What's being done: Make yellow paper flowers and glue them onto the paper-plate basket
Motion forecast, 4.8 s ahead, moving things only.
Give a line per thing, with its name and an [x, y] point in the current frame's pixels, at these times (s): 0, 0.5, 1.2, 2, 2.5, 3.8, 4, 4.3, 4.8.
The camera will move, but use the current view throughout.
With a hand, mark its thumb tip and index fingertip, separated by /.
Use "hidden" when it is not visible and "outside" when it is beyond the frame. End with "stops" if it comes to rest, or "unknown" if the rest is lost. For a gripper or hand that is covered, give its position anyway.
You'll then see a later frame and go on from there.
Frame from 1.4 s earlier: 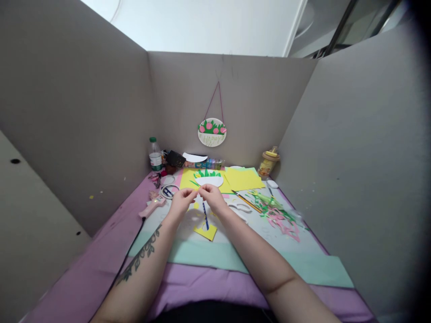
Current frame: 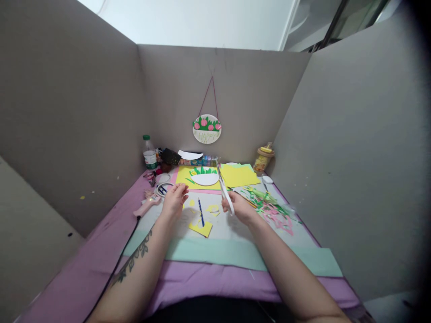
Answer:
white-handled scissors: [225, 192] [201, 214] [200, 212] stops
right hand: [224, 205]/[223, 201] [205, 226]/[207, 219] [203, 224]/[206, 218] stops

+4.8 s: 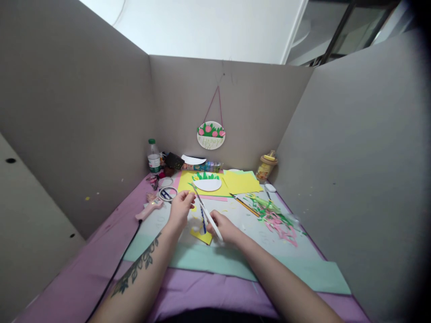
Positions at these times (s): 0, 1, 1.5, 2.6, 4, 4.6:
right hand: [207, 229]/[210, 224] [211, 228]/[213, 223] [212, 229]/[214, 223] [211, 230]/[213, 224] [212, 230]/[214, 225] [216, 229]/[217, 224]

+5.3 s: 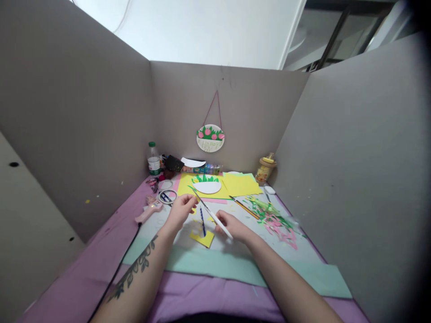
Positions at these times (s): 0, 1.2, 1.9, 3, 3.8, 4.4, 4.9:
white-handled scissors: [215, 218] [216, 220] [214, 219] [215, 220] [221, 222] [227, 209] [228, 208]
small yellow paper flower cutout: [197, 197] [196, 197] [195, 197] [194, 198] [194, 203] [195, 199] [210, 205]
left hand: [198, 198]/[198, 203] [196, 198]/[195, 203] [197, 198]/[197, 202] [197, 199]/[195, 205] [197, 206]/[194, 213] [195, 201]/[194, 204] [211, 206]/[207, 207]
right hand: [215, 231]/[218, 223] [217, 232]/[218, 226] [215, 233]/[217, 228] [218, 234]/[219, 227] [226, 236]/[226, 227] [230, 218]/[235, 214] [222, 211]/[222, 207]

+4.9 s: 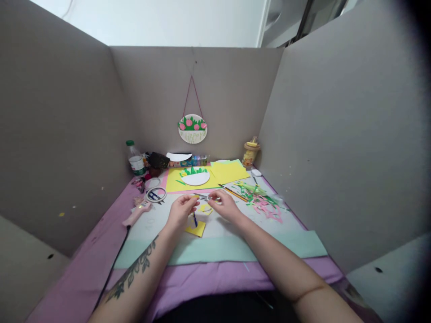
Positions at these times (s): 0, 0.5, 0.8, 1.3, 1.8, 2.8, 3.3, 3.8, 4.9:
small yellow paper flower cutout: [197, 197] [205, 204] [206, 208] [205, 202] [205, 204] [203, 209] [201, 210] [200, 213] [180, 197]
left hand: [198, 198]/[195, 200] [204, 206]/[205, 208] [206, 208]/[210, 214] [206, 207]/[206, 208] [205, 207]/[207, 210] [193, 204]/[192, 207] [170, 211]/[168, 214] [169, 212]/[168, 214] [181, 199]/[180, 202]
right hand: [210, 201]/[209, 198] [208, 200]/[210, 203] [206, 201]/[207, 206] [204, 202]/[207, 202] [207, 204]/[210, 207] [203, 206]/[205, 210] [201, 211]/[203, 214] [200, 213]/[201, 216] [180, 198]/[182, 199]

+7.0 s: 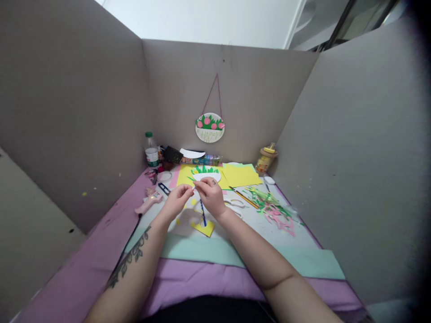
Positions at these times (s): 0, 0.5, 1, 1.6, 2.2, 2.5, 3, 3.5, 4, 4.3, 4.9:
small yellow paper flower cutout: hidden hidden hidden [183, 206] [183, 206] [186, 193] [188, 192] stops
roll of white tape: [199, 188] [198, 190] [198, 190] [165, 179] [162, 184] stops
left hand: [194, 190]/[193, 193] [195, 193]/[195, 193] [195, 193]/[193, 191] [176, 189]/[177, 185] [176, 222]/[180, 224] [185, 200]/[185, 197] [188, 195]/[186, 192] [187, 193]/[185, 191] [187, 195]/[189, 193] [187, 195]/[190, 194] [186, 195]/[186, 190]
right hand: [198, 186]/[192, 183] [198, 189]/[194, 190] [197, 190]/[194, 192] [201, 186]/[200, 189] [199, 188]/[198, 190] [193, 192]/[194, 184] [193, 193]/[194, 187] [194, 196]/[191, 194] [192, 194]/[193, 196] [193, 195]/[194, 195] [194, 191]/[192, 194]

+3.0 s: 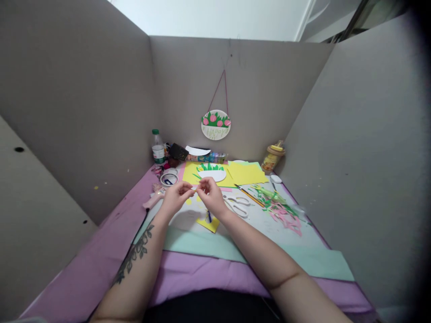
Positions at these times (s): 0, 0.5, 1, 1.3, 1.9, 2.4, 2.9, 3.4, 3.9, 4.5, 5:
right hand: [199, 189]/[200, 183] [200, 192]/[197, 190] [198, 191]/[199, 192] [199, 191]/[200, 192] [200, 187]/[198, 190] [201, 189]/[199, 189] [199, 193]/[196, 195] [199, 195]/[197, 197] [200, 190]/[200, 192] [201, 190]/[202, 192] [199, 191]/[202, 188]

